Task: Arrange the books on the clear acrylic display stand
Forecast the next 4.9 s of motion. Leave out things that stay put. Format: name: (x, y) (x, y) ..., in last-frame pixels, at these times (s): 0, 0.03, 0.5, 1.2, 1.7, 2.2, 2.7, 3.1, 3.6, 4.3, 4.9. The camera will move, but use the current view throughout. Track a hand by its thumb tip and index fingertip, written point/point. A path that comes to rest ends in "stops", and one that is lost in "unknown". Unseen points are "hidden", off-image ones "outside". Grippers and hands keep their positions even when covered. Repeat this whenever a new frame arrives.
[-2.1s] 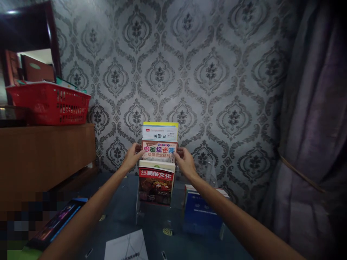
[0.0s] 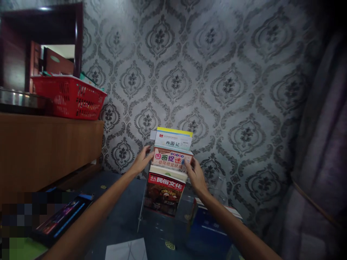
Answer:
cream and green illustrated book (三国演义): (168, 173) (168, 173) (168, 173) (168, 173) (168, 173) (168, 173) (167, 174) (168, 171) (168, 167) (175, 155) (177, 164)
left hand: (153, 152)/(152, 147) (153, 152)/(152, 147) (156, 153)/(157, 147) (148, 175)/(150, 167) (150, 183)/(151, 168) (152, 172)/(154, 173) (155, 165)/(155, 171) (157, 161)/(156, 167) (160, 153)/(157, 154) (168, 139)/(162, 140) (174, 148)/(168, 148)
right hand: (185, 159)/(186, 156) (185, 159)/(185, 156) (181, 158)/(180, 155) (183, 180)/(189, 170) (177, 191)/(181, 181) (181, 188)/(181, 179) (182, 175)/(178, 177) (184, 170)/(180, 172) (186, 162)/(183, 161) (196, 155)/(190, 152) (200, 166)/(193, 163)

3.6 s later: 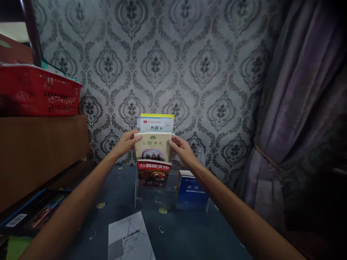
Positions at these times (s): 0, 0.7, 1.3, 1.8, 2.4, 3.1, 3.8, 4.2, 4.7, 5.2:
cream and green illustrated book (三国演义): (153, 149) (157, 137) (161, 145) (162, 144) (157, 153) (156, 155) (188, 138) (204, 125) (199, 128) (200, 131)
left hand: (144, 137)/(142, 139) (148, 123)/(143, 125) (155, 131)/(151, 131) (158, 129)/(154, 130) (152, 144)/(149, 145) (154, 149)/(149, 151) (189, 113)/(182, 117) (203, 104)/(199, 107) (198, 111)/(195, 114) (198, 114)/(196, 116)
right hand: (167, 142)/(166, 141) (174, 134)/(170, 133) (179, 143)/(174, 141) (182, 144)/(176, 142) (171, 157)/(171, 157) (168, 163)/(166, 162) (210, 132)/(202, 126) (222, 119)/(221, 114) (216, 123)/(214, 118) (216, 125)/(214, 120)

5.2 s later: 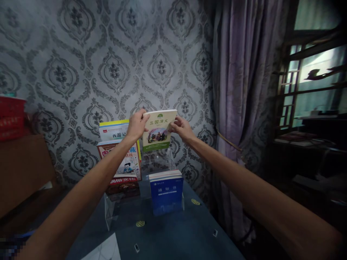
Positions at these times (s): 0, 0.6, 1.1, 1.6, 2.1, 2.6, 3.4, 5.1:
cream and green illustrated book (三国演义): (158, 131) (154, 131) (155, 131) (154, 129) (155, 131) (152, 131) (157, 145) (158, 141)
left hand: (149, 115)/(148, 118) (144, 114)/(142, 117) (144, 113)/(142, 116) (144, 112)/(143, 116) (144, 119)/(144, 122) (144, 117)/(145, 119) (146, 129)/(145, 132) (148, 124)/(146, 127)

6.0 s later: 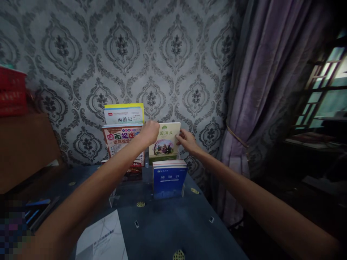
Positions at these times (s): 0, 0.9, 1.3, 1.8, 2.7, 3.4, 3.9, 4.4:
left hand: (154, 132)/(157, 130) (154, 129)/(156, 129) (154, 127)/(157, 129) (156, 126)/(156, 130) (118, 117)/(124, 118) (104, 146)/(107, 141) (111, 147)/(113, 135) (104, 143)/(105, 134)
right hand: (175, 137)/(173, 133) (176, 137)/(172, 135) (176, 137)/(174, 138) (176, 139)/(174, 139) (176, 140)/(177, 139) (146, 150)/(145, 143) (137, 143)/(137, 138) (145, 151)/(145, 147)

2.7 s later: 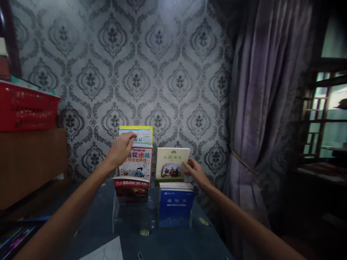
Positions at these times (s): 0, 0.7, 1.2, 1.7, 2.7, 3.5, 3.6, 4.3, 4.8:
cream and green illustrated book (三国演义): (171, 166) (171, 166) (171, 166) (171, 166) (172, 161) (176, 136) (175, 136) (170, 147) (169, 150)
left hand: (134, 138)/(138, 139) (115, 163)/(117, 158) (121, 163)/(124, 153) (116, 160)/(117, 151) (162, 148)/(162, 147) (163, 123)/(162, 122) (163, 124)/(162, 123) (160, 135)/(159, 134) (158, 135)/(158, 133)
right hand: (183, 162)/(182, 161) (155, 169)/(153, 163) (146, 162)/(146, 157) (153, 170)/(152, 166) (181, 155)/(183, 159) (188, 129)/(186, 135) (186, 130)/(184, 135) (179, 139)/(180, 145) (176, 143)/(178, 147)

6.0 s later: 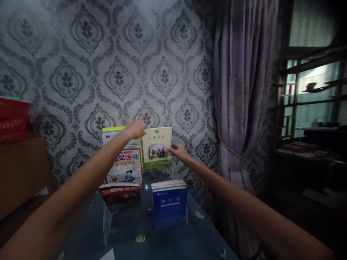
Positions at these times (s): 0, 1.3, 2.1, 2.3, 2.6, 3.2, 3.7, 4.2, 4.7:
cream and green illustrated book (三国演义): (157, 147) (158, 142) (163, 150) (161, 154) (162, 163) (161, 164) stops
left hand: (144, 133)/(143, 132) (147, 125)/(145, 127) (152, 134)/(151, 135) (150, 137)/(150, 138) (150, 145)/(149, 148) (149, 148)/(153, 150) (133, 152)/(141, 151) (94, 236)/(103, 233) outside
right hand: (167, 149)/(166, 148) (167, 144)/(166, 144) (172, 153)/(170, 152) (170, 156)/(169, 155) (172, 163)/(172, 162) (175, 163)/(172, 161) (176, 164)/(174, 165) (180, 177)/(182, 174) outside

